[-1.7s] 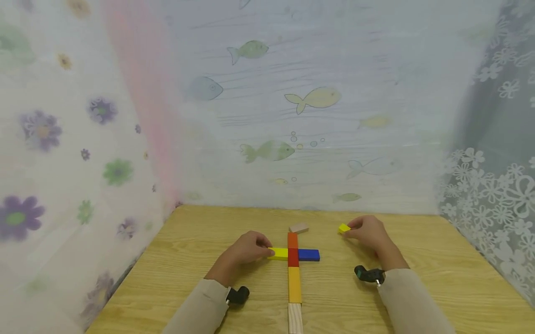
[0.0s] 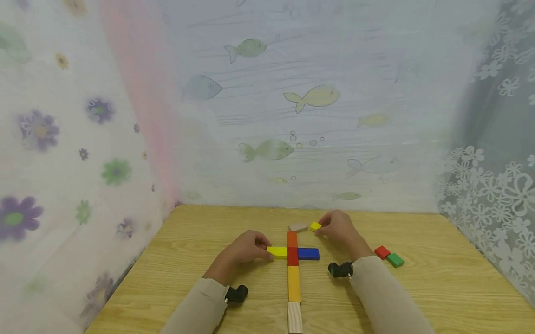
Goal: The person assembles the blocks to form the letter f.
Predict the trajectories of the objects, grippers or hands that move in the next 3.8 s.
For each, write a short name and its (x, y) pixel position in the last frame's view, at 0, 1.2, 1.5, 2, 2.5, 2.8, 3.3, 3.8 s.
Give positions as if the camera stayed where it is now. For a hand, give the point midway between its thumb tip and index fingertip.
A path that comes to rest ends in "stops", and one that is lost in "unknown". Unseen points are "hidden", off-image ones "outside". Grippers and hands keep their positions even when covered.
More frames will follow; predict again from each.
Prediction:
right hand: (315, 229) (312, 227) (311, 225) (311, 225) (313, 226) (320, 224) (343, 227) (372, 234)

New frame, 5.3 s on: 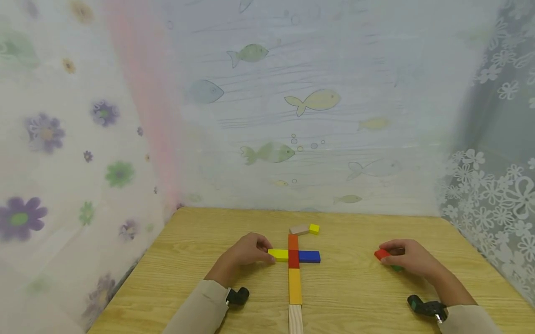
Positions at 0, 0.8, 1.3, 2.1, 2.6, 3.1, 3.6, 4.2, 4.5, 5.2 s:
small red block: (381, 254) (378, 255) (376, 252) (369, 240) (361, 230) (355, 225) (343, 223) (334, 225) (332, 227) (327, 232)
right hand: (378, 253) (377, 254) (376, 253) (368, 242) (360, 233) (355, 228) (343, 227) (334, 229) (331, 231) (326, 235)

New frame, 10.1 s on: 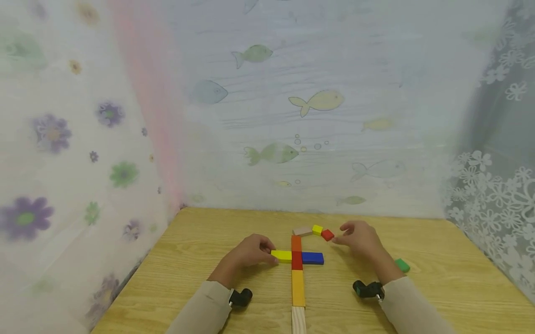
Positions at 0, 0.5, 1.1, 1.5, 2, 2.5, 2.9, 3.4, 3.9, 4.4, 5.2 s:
small green block: (403, 265) (403, 265) (403, 265) (401, 265) (401, 266) (401, 266) (400, 265) (398, 263) (390, 256) (374, 243) (350, 237)
right hand: (334, 236) (362, 242) (392, 251) (397, 260) (398, 263) (397, 263) (397, 264) (396, 262) (388, 255) (371, 244) (349, 237)

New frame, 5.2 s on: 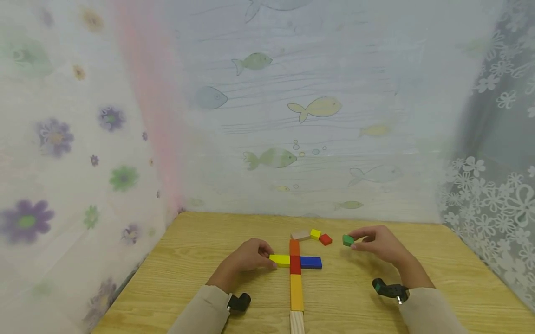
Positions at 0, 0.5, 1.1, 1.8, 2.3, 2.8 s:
small green block: (348, 240) (341, 239) (334, 245) stops
right hand: (347, 241) (339, 240) (333, 245) stops

